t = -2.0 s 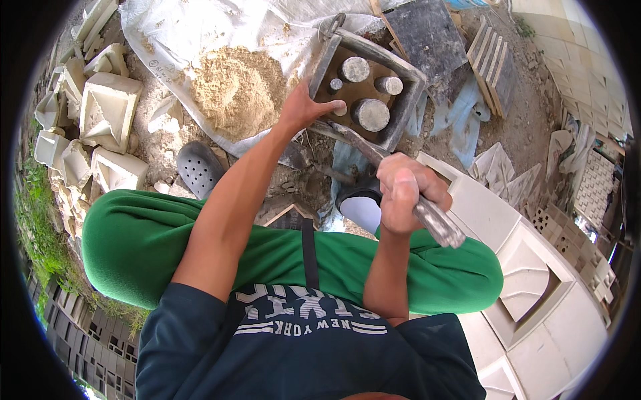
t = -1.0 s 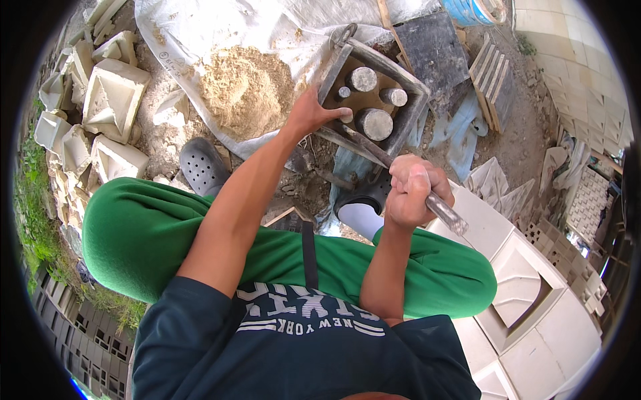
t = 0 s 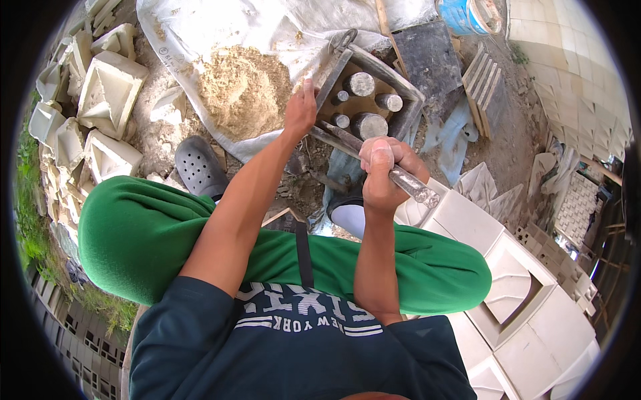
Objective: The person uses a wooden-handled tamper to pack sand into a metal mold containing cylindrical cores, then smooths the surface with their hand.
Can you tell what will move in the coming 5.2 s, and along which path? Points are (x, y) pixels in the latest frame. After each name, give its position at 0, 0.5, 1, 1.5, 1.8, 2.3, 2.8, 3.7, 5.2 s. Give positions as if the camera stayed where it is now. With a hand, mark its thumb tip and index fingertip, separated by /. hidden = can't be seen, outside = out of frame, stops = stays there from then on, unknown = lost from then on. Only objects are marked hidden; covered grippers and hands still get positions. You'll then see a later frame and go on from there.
metal tamping bar: (377, 162) (382, 167) (395, 172) (385, 167) (415, 163) (386, 138) (398, 131) (398, 153) (396, 153)
right hand: (375, 145)/(376, 165) (392, 160)/(390, 180) (414, 172)/(407, 188) (388, 153)/(383, 168) (464, 151)/(451, 154) (417, 122)/(410, 139) (420, 112)/(409, 125) (422, 137)/(410, 148) (427, 142)/(416, 154)

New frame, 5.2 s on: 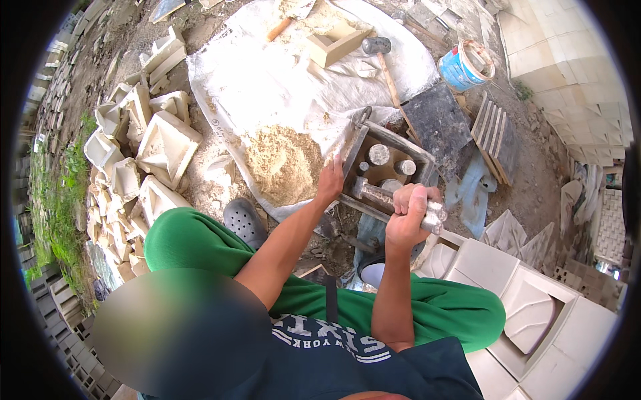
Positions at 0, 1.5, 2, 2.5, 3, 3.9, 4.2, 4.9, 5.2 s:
metal tamping bar: (397, 202) (392, 192) (391, 191) (396, 192) (458, 263) (477, 265) (470, 255) (435, 226) (422, 223)
left hand: (338, 157)/(342, 164) (338, 155)/(342, 163) (338, 155)/(343, 164) (336, 156)/(340, 165) (339, 155)/(337, 162) (343, 211)/(326, 185) (346, 209)/(328, 186) (365, 197)/(364, 182) (365, 193)/(367, 182)
right hand: (420, 189)/(413, 201) (406, 175)/(398, 185) (404, 171)/(397, 180) (407, 171)/(400, 180) (504, 292)/(488, 292) (513, 267)/(500, 272) (506, 263)/(493, 270) (455, 231)/(447, 232) (436, 223)/(431, 224)

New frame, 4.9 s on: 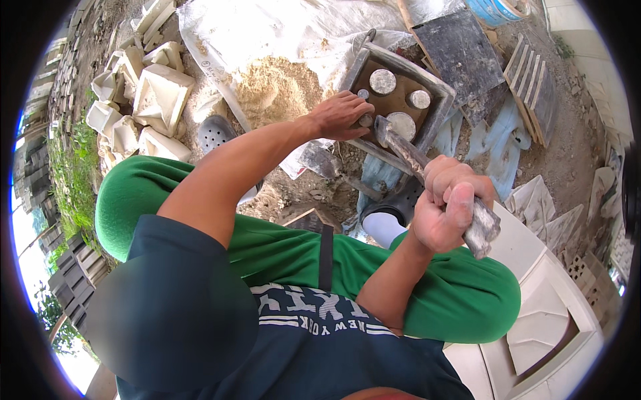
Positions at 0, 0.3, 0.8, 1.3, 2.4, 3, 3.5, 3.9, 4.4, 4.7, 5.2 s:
metal tamping bar: (431, 177) (411, 169) (381, 159) (385, 169) (404, 148) (405, 152) (400, 155) (405, 154) (406, 158) (389, 151) (392, 177)
left hand: (366, 133)/(367, 114) (368, 128)/(370, 115) (366, 123)/(372, 117) (365, 121)/(372, 115) (365, 121)/(370, 116) (365, 121)/(371, 115) (367, 121)/(372, 116) (366, 121)/(371, 116) (364, 120)/(370, 116) (366, 121)/(371, 117) (360, 117)/(371, 108)
right hand: (461, 190)/(450, 188) (431, 173)/(426, 173) (396, 150)/(395, 156) (399, 159)/(396, 167) (419, 125)/(412, 135) (414, 137)/(407, 145) (413, 145)/(408, 149) (430, 144)/(423, 151) (444, 145)/(435, 152) (389, 148)/(414, 140) (371, 161)/(387, 168)

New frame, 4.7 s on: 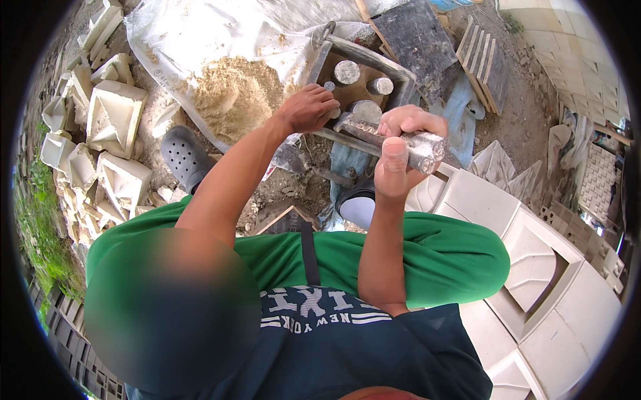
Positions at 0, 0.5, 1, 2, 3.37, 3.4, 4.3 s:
metal tamping bar: (386, 138) (400, 162) (393, 157) (367, 137) (364, 145) (364, 145) (363, 119)
left hand: (332, 112)/(336, 107) (325, 109)/(336, 99) (335, 111)/(311, 62) (338, 113)/(313, 57) (336, 96)/(314, 57) (335, 90)/(314, 56) (312, 136)/(289, 90)
right hand: (388, 136)/(405, 126) (379, 149)/(392, 154) (397, 170)/(402, 174) (367, 151)/(375, 161) (387, 144)/(381, 156) (388, 143)/(381, 156) (364, 84)/(361, 102)

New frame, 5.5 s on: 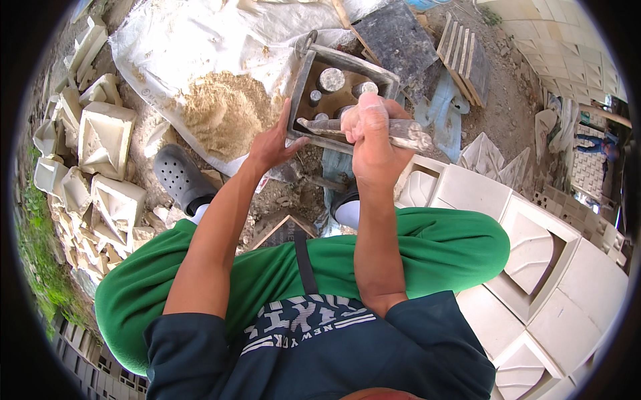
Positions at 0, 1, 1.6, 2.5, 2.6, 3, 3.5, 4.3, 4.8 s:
metal tamping bar: (363, 130) (377, 137) (368, 133) (363, 136) (360, 133) (366, 138) (378, 140) (355, 131) (346, 124)
right hand: (362, 101)/(353, 114) (387, 119)/(379, 144) (380, 108)/(371, 125) (360, 118)/(358, 133) (360, 117)/(356, 132) (371, 120)/(368, 146) (393, 123)/(384, 149) (382, 106)/(374, 116) (374, 96)/(364, 106)

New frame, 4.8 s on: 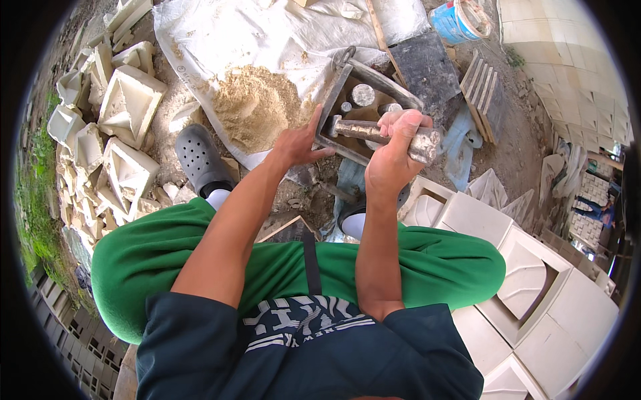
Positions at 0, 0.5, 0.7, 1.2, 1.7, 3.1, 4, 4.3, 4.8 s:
metal tamping bar: (383, 134) (398, 145) (390, 139) (400, 146) (395, 142) (396, 145) (388, 143) (398, 134) (382, 126)
right hand: (411, 114)/(400, 121) (432, 128)/(417, 131) (416, 120)/(404, 127) (433, 133)/(422, 136) (411, 118)/(400, 128) (410, 122)/(399, 134) (389, 123)/(385, 140) (403, 111)/(398, 132) (381, 105)/(382, 123)

